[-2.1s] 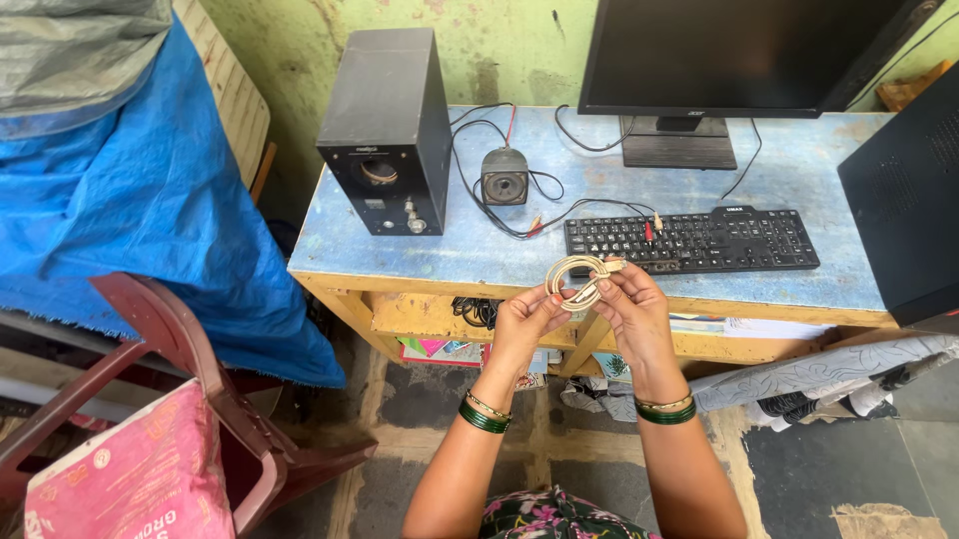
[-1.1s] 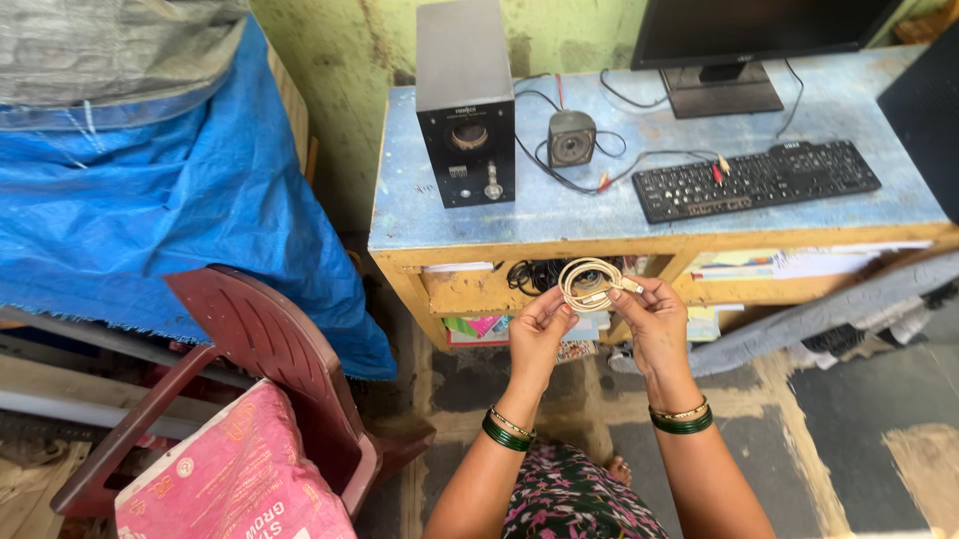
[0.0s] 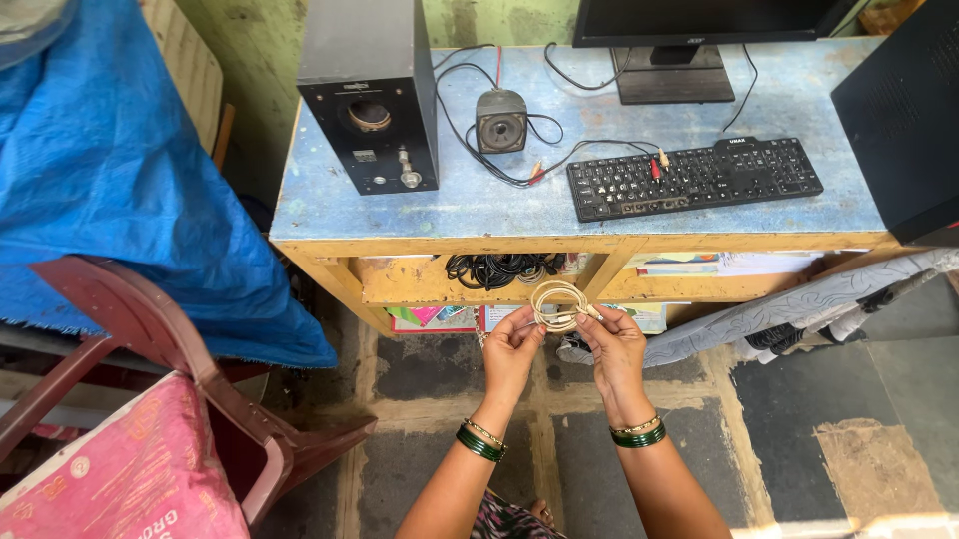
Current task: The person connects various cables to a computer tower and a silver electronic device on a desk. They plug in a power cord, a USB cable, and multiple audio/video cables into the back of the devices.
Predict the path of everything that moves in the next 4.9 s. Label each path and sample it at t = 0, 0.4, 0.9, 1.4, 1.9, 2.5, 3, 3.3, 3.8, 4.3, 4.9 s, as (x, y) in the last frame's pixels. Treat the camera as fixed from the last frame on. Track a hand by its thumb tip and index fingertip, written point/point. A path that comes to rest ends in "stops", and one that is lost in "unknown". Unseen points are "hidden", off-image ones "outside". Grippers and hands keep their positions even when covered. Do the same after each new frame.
coiled white cable: (559, 305) (549, 299) (530, 274) hidden hidden hidden hidden hidden hidden hidden hidden
black RCA cable with red and white plugs: (584, 142) (584, 142) (584, 142) (584, 142) (584, 142) (584, 142) (584, 142) (584, 142) (584, 142) (580, 172) (579, 171)
left hand: (542, 329)/(534, 307) (537, 333)/(531, 302) (524, 302)/(514, 275) (521, 273)/(510, 249) (524, 275)/(513, 249) (562, 254)/(561, 220) (599, 204)/(597, 161) (592, 193)/(585, 150) (583, 179)/(571, 149) (588, 167)/(574, 134) (570, 157)/(571, 152)
right hand: (587, 316)/(594, 306) (572, 311)/(579, 304) (546, 287)/(550, 282) (535, 240)/(540, 236) (528, 250)/(533, 246) (564, 233)/(569, 227) (602, 181)/(609, 173) (593, 169)/(601, 160) (585, 152)/(587, 131) (595, 152)/(591, 148) (624, 143)/(613, 143)

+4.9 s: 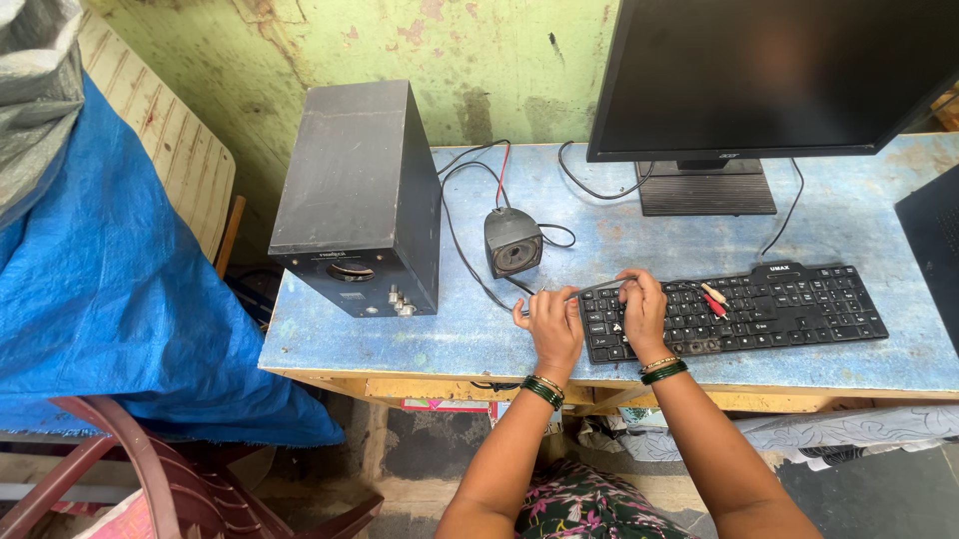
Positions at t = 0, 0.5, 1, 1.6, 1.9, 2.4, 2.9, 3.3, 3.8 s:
black RCA cable with red and white plugs: (590, 287) (568, 267) (596, 282) (600, 273) (600, 271) (491, 233) (484, 226) (486, 232) (477, 221)
small black speaker: (512, 241) (512, 241) (502, 241) (542, 226) (541, 226) (535, 229) (545, 227) (543, 230) (551, 232)
left hand: (572, 298)/(574, 291) (516, 289)/(516, 283) (493, 301)/(478, 271) (497, 298)/(491, 281) (497, 297)/(483, 280) (483, 278)/(458, 257) (475, 276)/(452, 244) (482, 287)/(461, 255) (471, 276)/(435, 247)
right hand: (635, 280)/(624, 277) (612, 274)/(611, 269) (486, 267)/(490, 223) (503, 248)/(515, 210) (502, 250)/(514, 211) (507, 238)/(527, 208) (508, 251)/(522, 218) (509, 251)/(528, 209) (512, 247)/(550, 212)

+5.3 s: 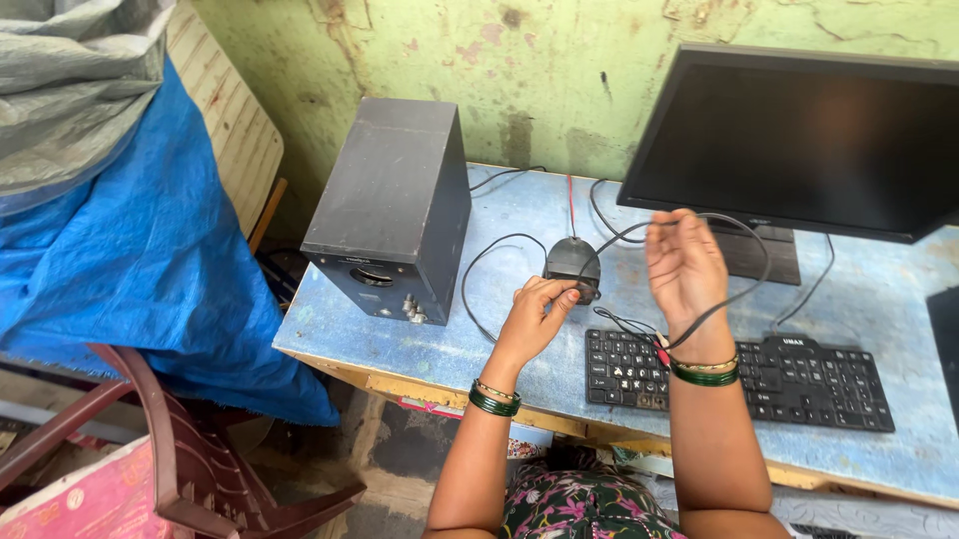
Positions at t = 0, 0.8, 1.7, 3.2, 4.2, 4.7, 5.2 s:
black RCA cable with red and white plugs: (637, 228) (611, 309) (843, 336) (936, 387) (823, 355) (822, 349) (860, 339)
left hand: (581, 292)/(583, 287) (605, 316)/(611, 291) (811, 369)/(829, 365) (859, 409)/(864, 400) (794, 395)/(805, 389) (829, 360)/(842, 355) (889, 360)/(898, 357)
right hand: (693, 218)/(678, 217) (616, 337)/(605, 331) (878, 362)/(891, 339) outside (862, 340)/(850, 323) (849, 385)/(856, 368) (880, 392)/(890, 372)

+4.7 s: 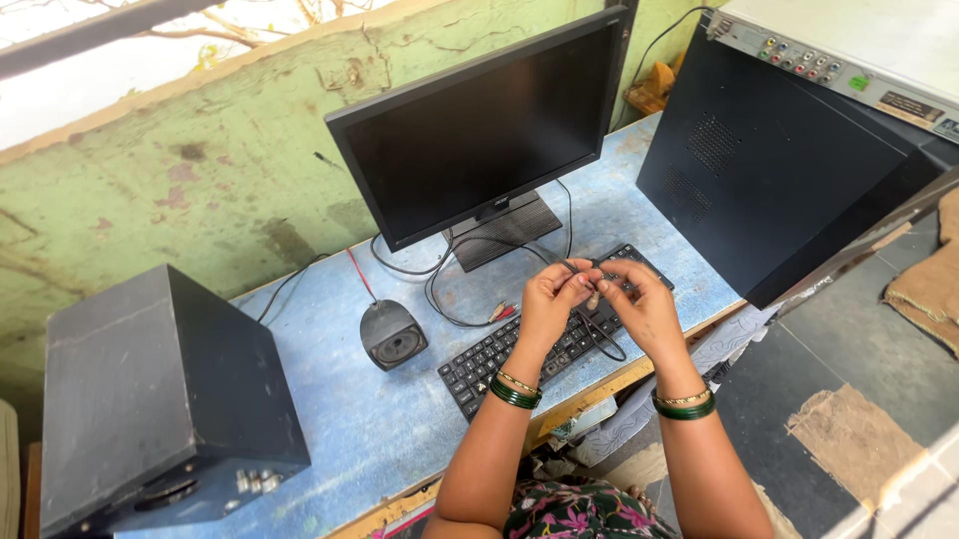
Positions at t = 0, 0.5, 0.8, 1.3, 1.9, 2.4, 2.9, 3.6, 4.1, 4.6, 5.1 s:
black RCA cable with red and white plugs: (574, 271) (584, 251) (557, 252) (590, 267) (586, 267) (557, 255) (537, 241) (557, 243) (583, 248) (601, 230) (615, 224)
left hand: (583, 275)/(589, 266) (608, 253)/(612, 246) (639, 236)/(626, 233) (704, 221)/(700, 211) (693, 217)/(693, 213) (654, 200)/(627, 192) (633, 210)/(622, 204) (674, 178)/(666, 171) (735, 139)/(728, 137) (774, 106)/(770, 93) (792, 114)/(784, 103)
right hand: (602, 286)/(599, 270) (619, 278)/(617, 259) (662, 236)/(661, 222) (713, 210)/(710, 190) (717, 196)/(710, 182) (679, 186)/(683, 170) (647, 197)/(646, 183) (699, 169)/(698, 151) (806, 109)/(852, 65) (819, 98)/(848, 72) (820, 98)/(828, 74)

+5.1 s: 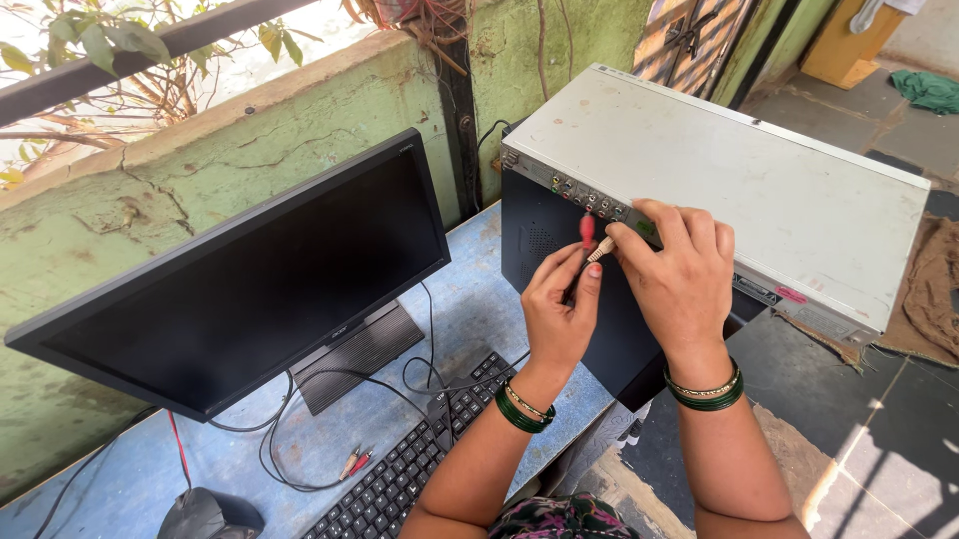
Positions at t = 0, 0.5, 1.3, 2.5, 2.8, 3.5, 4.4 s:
black RCA cable with red and white plugs: (423, 407) (426, 414) (444, 378) (455, 338) (454, 332) (430, 323) (419, 329)
left hand: (595, 265)/(589, 246) (609, 271)/(588, 238) (594, 227)/(588, 208) (612, 210)/(596, 201) (617, 206)/(599, 203) (613, 226)/(608, 154) (606, 249)/(604, 164)
right hand: (619, 247)/(618, 227) (625, 246)/(619, 224) (653, 231)/(647, 194) (647, 222)/(638, 195) (643, 221)/(637, 189) (626, 222)/(637, 193) (603, 212)/(595, 197)

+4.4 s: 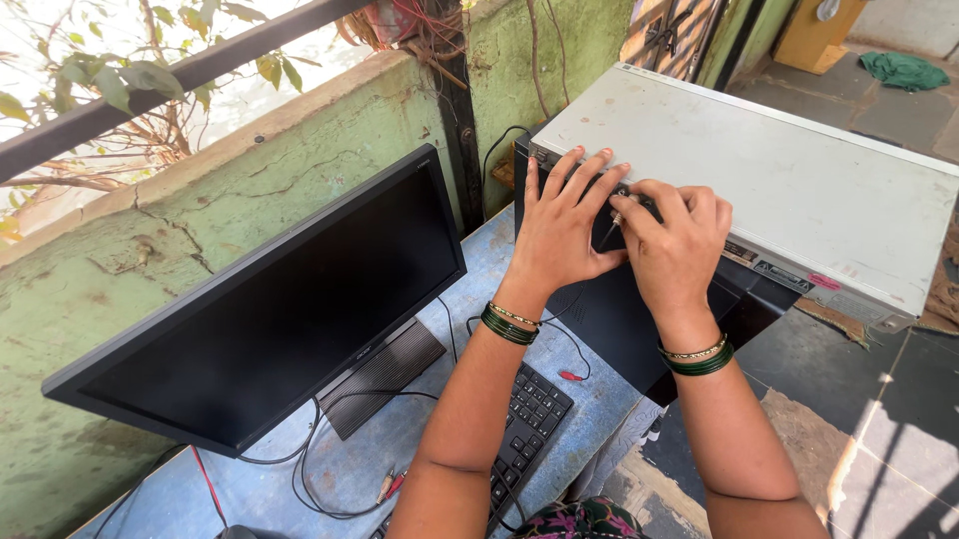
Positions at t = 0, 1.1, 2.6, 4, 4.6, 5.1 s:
black RCA cable with red and white plugs: (453, 341) (462, 322) (469, 319) (549, 315) (537, 322) (527, 337)
left hand: (631, 249)/(625, 165) (636, 259)/(624, 169) (631, 207)/(621, 204) (546, 322)/(541, 314) (531, 335)/(527, 324) (522, 340)/(520, 324)
right hand: (626, 213)/(619, 199) (631, 208)/(629, 201) (656, 209)/(658, 178) (554, 344)/(557, 319) (565, 323)/(561, 314) (593, 311)/(594, 306)

